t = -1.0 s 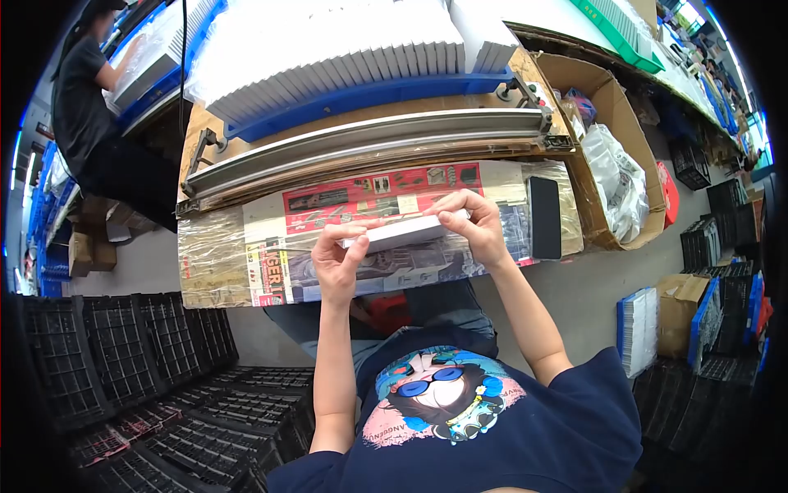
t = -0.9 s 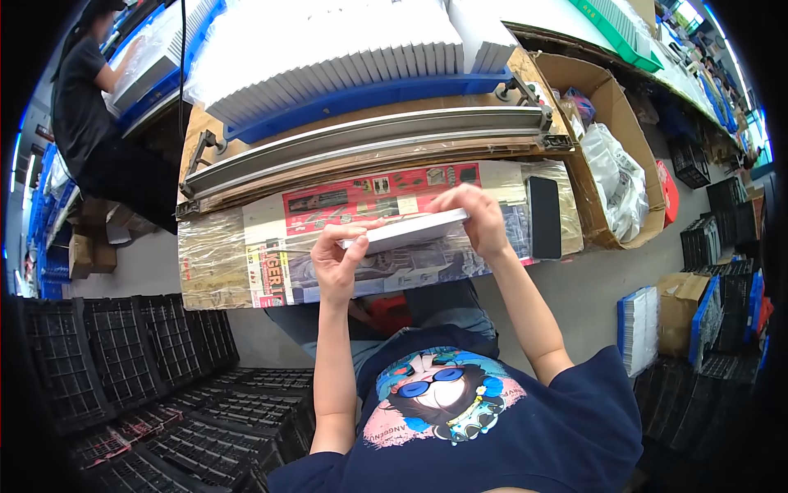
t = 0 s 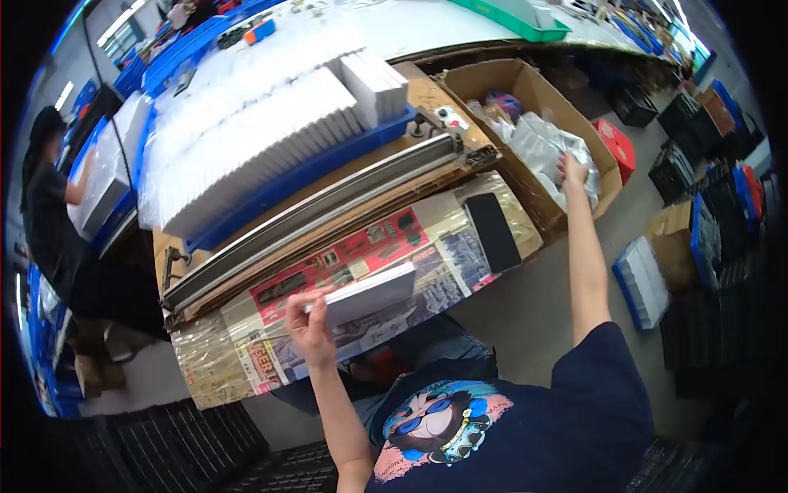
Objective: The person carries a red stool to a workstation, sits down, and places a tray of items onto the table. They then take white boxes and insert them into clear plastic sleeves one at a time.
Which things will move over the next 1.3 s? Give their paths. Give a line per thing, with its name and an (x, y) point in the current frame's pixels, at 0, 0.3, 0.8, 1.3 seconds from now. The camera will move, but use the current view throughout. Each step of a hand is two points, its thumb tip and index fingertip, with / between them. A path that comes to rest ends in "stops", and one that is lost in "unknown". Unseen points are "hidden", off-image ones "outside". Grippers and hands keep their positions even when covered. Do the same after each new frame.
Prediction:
white box in clear plastic sleeve: (366, 296) (381, 270) (375, 235) (413, 56)
left hand: (319, 300)/(317, 295) (344, 271)/(344, 269) (326, 264)/(323, 260) (465, 292)/(476, 294)
right hand: (563, 148)/(564, 152) (408, 259)/(392, 232) (421, 224)/(422, 183) (438, 40)/(430, 25)

